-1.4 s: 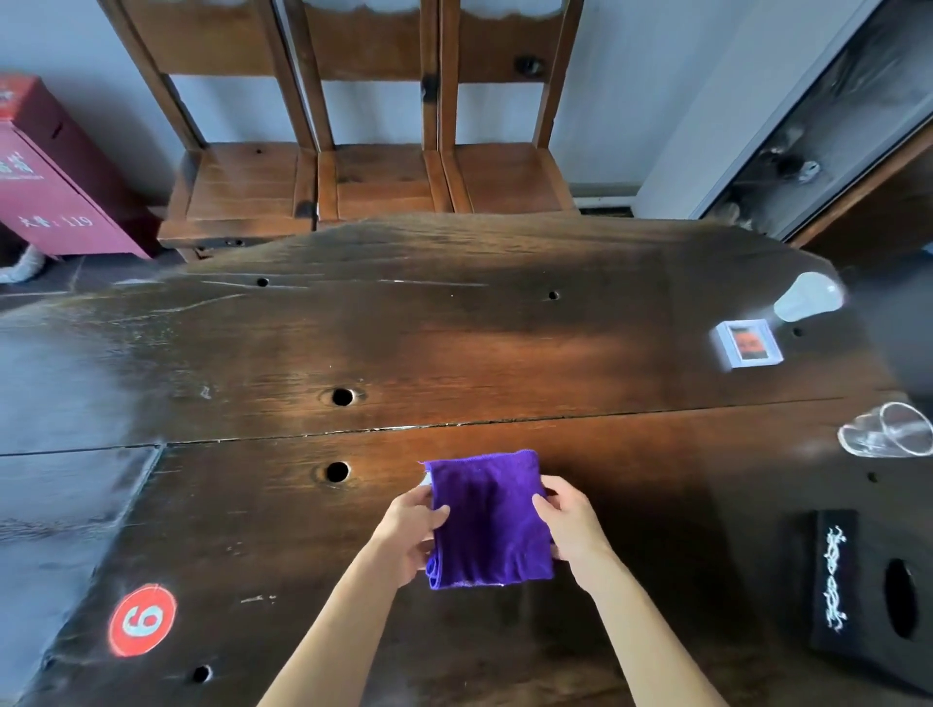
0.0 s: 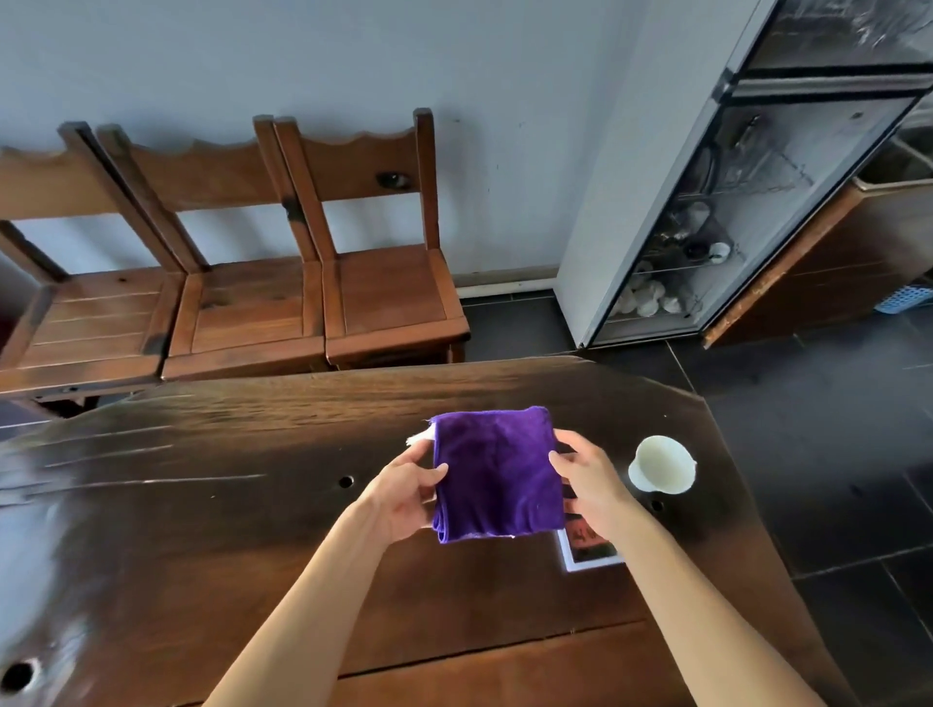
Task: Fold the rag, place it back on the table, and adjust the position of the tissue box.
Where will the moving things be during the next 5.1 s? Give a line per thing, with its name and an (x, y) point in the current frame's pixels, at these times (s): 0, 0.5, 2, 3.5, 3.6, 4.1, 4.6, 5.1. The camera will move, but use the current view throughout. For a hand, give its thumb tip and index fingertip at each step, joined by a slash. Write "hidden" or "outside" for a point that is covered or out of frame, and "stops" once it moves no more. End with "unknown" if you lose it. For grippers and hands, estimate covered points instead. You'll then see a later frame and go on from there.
purple folded rag: (497, 474) (493, 414) (492, 423) stops
left hand: (448, 480)/(455, 438) (449, 419)/(459, 390) (461, 545)/(445, 482) outside outside outside outside outside
right hand: (550, 454)/(542, 434) (537, 395)/(535, 381) (556, 515)/(577, 453) outside outside outside outside outside

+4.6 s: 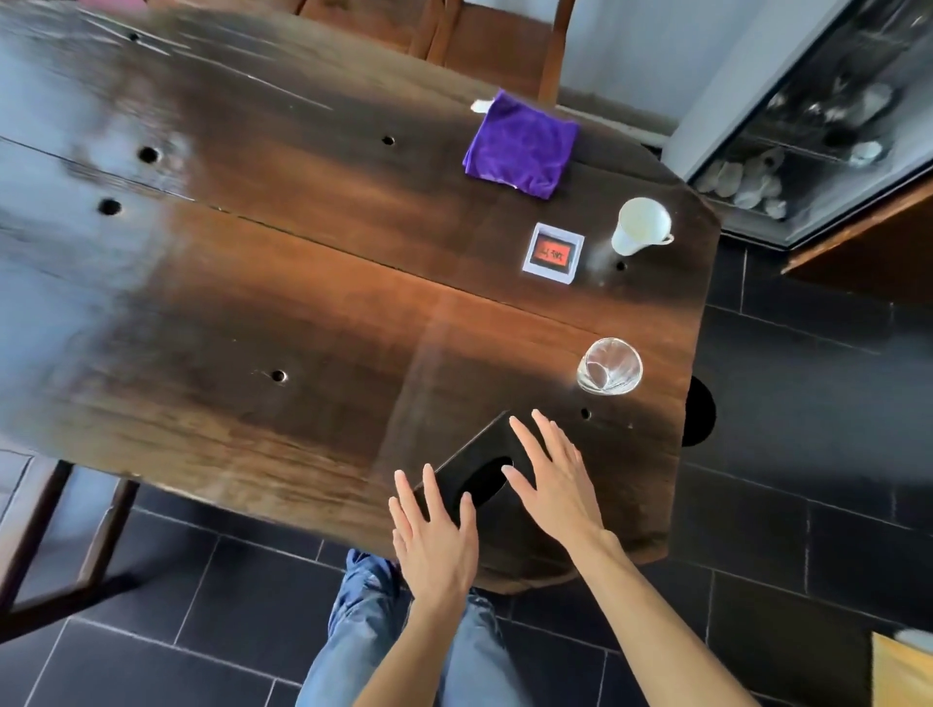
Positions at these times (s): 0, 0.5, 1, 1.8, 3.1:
black tissue box: (483, 484) (482, 485) (498, 481) (501, 499) (499, 470)
left hand: (465, 496)/(426, 466) (458, 496)/(432, 464) (472, 488)/(453, 452) (482, 488)/(484, 445) (452, 448)/(446, 411)
right hand: (508, 465)/(518, 417) (507, 464)/(512, 421) (530, 477)/(547, 436) (536, 523)/(579, 489) (550, 497)/(577, 477)

